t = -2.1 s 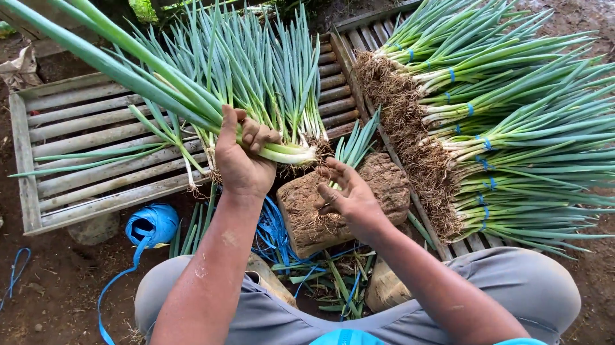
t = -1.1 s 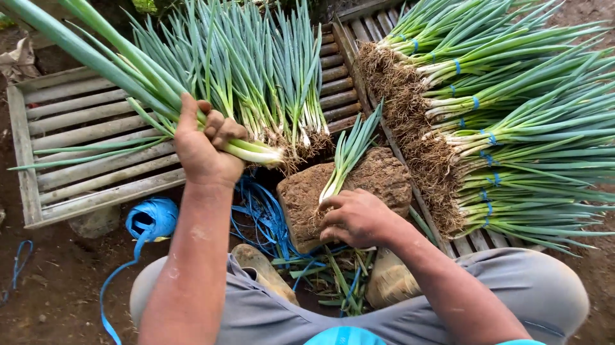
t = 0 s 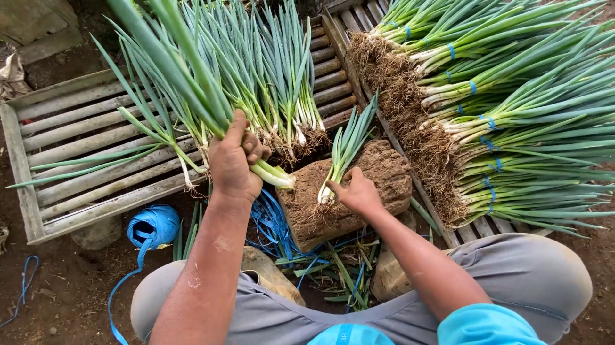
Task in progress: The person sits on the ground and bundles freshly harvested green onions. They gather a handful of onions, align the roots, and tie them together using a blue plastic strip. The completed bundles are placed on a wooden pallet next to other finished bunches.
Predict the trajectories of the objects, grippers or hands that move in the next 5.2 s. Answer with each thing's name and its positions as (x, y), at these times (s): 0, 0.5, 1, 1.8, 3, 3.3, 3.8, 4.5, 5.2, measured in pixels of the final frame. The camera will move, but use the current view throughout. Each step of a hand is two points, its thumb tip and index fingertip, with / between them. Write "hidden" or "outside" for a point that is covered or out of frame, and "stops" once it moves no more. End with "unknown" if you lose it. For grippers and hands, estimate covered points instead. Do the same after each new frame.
large bunch of green onions: (197, 91) (264, 95) (314, 95) (274, 92) (277, 93) (244, 90) (220, 88) (143, 100) (127, 114)
small bunch of green onions: (344, 153) (347, 150) (343, 116) (313, 110) (364, 100) (382, 100) (399, 90) (457, 102) (384, 170)
left hand: (235, 109)/(242, 124) (286, 127)/(286, 133) (338, 159)/(322, 145) (314, 149)/(300, 124) (320, 148)/(327, 137) (297, 136)/(289, 121) (267, 118)/(278, 120) (191, 112)/(208, 112) (183, 109)/(184, 118)
right hand: (330, 184)/(345, 182) (330, 181)/(341, 168) (332, 183)/(341, 153) (322, 172)/(320, 159) (333, 155)/(336, 142) (339, 145)/(343, 130) (354, 127)/(358, 114) (405, 113)/(409, 111) (365, 161)/(358, 164)

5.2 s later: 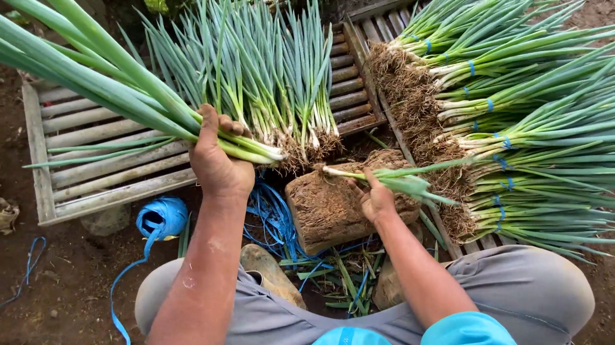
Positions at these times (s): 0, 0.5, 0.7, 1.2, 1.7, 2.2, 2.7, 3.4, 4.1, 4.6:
large bunch of green onions: (149, 105) (159, 99) (183, 91) (311, 96) (307, 99) (299, 103) (295, 100) (211, 91) (146, 106) (188, 111)
small bunch of green onions: (394, 178) (400, 172) (418, 135) (349, 109) hidden hidden hidden hidden hidden hidden
left hand: (203, 105)/(203, 113) (217, 108)/(219, 113) (238, 109)/(238, 116) (330, 135)/(330, 140) (317, 140)/(331, 135) (301, 133)/(326, 131) (348, 166)/(338, 143) (275, 130)/(273, 113) (205, 106)/(206, 104) (252, 119)/(252, 120)
right hand: (375, 167)/(367, 170) (369, 163)/(365, 170) (369, 138)/(377, 135) (332, 156)/(335, 134) (319, 159)/(328, 110) (341, 123)/(338, 103) (326, 131)/(322, 106) (340, 187)/(327, 167) (346, 215)/(354, 213) (335, 176)/(337, 161)

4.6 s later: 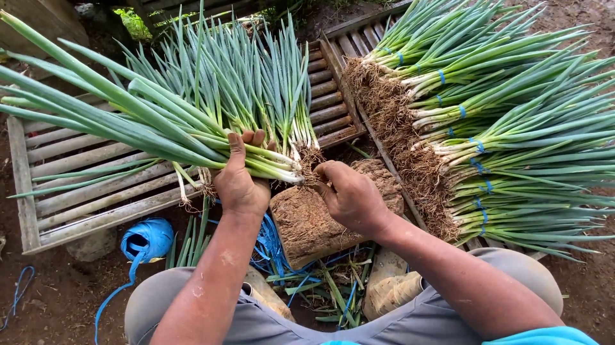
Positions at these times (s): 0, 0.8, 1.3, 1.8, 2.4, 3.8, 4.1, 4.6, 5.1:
large bunch of green onions: (168, 129) (133, 137) (172, 134) (177, 135) (178, 129) (247, 114) (251, 115) (220, 130) (232, 129)
left hand: (231, 134)/(232, 135) (182, 126)/(188, 129) (232, 132)/(237, 128) (229, 134)/(240, 132) (233, 135)/(247, 135) (267, 143)/(288, 134) (263, 143)/(300, 136) (281, 147)/(277, 138) (299, 172)/(293, 141)
right hand: (314, 185)/(316, 171) (340, 204)/(347, 204) (321, 191)/(316, 188) (310, 188)/(305, 181) (318, 194)/(316, 183) (330, 186)/(322, 154) (334, 187)/(321, 157) (312, 185)/(299, 169) (312, 175)/(310, 152)

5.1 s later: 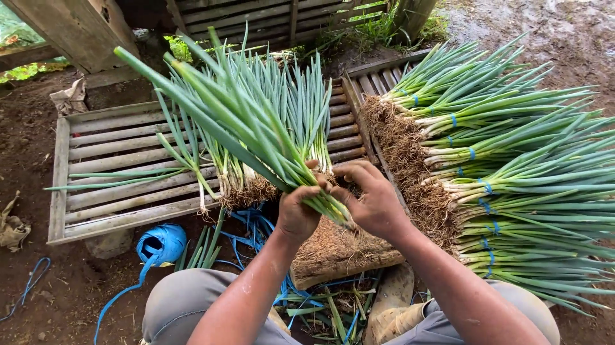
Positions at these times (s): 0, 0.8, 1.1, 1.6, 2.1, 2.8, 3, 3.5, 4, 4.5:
large bunch of green onions: (261, 144) (287, 153) (293, 156) (320, 160) (309, 164) (318, 167) (317, 165) (321, 161) (325, 159) (318, 158)
left hand: (318, 190)/(314, 160) (331, 199)/(344, 181) (331, 201)/(340, 185) (346, 214)/(350, 200) (349, 222)/(345, 206) (349, 227)/(345, 208) (353, 220)/(346, 203) (347, 205)/(344, 201) (345, 202)/(341, 200) (339, 199)/(332, 197)
right hand: (331, 194)/(331, 171) (442, 264)/(407, 206) (421, 267)/(406, 223) (355, 202)/(352, 191) (345, 203)/(336, 194) (334, 202)/(332, 194) (335, 195)/(333, 190) (343, 180)/(340, 184) (343, 177)/(341, 177) (339, 174)/(339, 174)

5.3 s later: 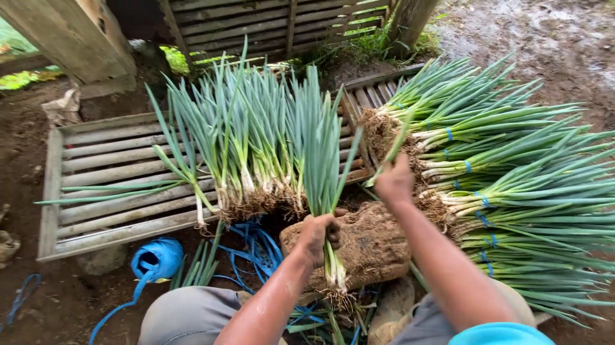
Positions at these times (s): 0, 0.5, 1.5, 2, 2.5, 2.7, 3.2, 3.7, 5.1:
large bunch of green onions: (322, 182) (246, 154) (248, 157) (256, 156) (242, 158) (220, 156) (219, 162) (204, 163) (212, 169)
broken green onion leaf: (396, 146) hidden hidden (358, 194) stops
left hand: (336, 225)/(341, 215) (294, 175)/(289, 171) (263, 174)/(293, 162) (278, 176)/(298, 163) (288, 177)/(288, 168) (267, 170)/(272, 164) (267, 172)/(272, 169) (226, 173)/(250, 162) (231, 178)/(256, 169)
right hand: (379, 171)/(381, 167) (331, 200)/(329, 171) (340, 212)/(327, 194) (329, 238)/(314, 209) (320, 234)/(307, 212) (356, 201)/(342, 173) (389, 190)/(347, 177) (324, 212)/(315, 219) (311, 227)/(307, 211)

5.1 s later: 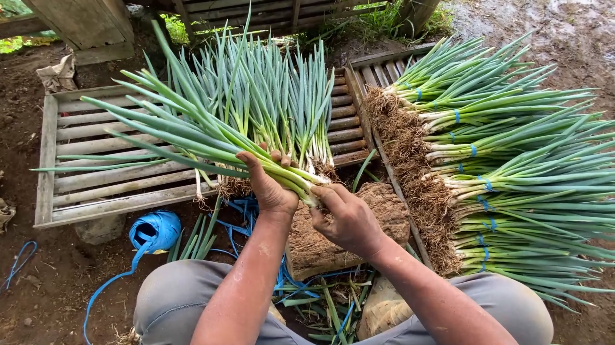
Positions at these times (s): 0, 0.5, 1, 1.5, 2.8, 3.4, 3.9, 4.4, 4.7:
large bunch of green onions: (216, 144) (229, 133) (236, 134) (237, 139) (216, 123) (238, 119) (331, 164) (285, 154) (262, 143)
slender green onion leaf: hidden hidden hidden hidden hidden hidden (369, 114) (410, 140) (391, 164)
left hand: (236, 154)/(261, 147) (260, 151)/(275, 150) (265, 147)/(275, 147) (279, 154)/(280, 133) (278, 147)/(283, 144) (309, 156)/(302, 158) (349, 221)/(355, 216) (324, 195)/(325, 189) (310, 187)/(302, 186)
right hand: (316, 205)/(313, 189) (318, 210)/(317, 181) (316, 205)/(314, 187) (326, 196)/(323, 179) (335, 194)/(333, 179) (317, 215)/(322, 168) (353, 181)/(343, 177) (397, 156)/(389, 164) (356, 184)/(364, 192)

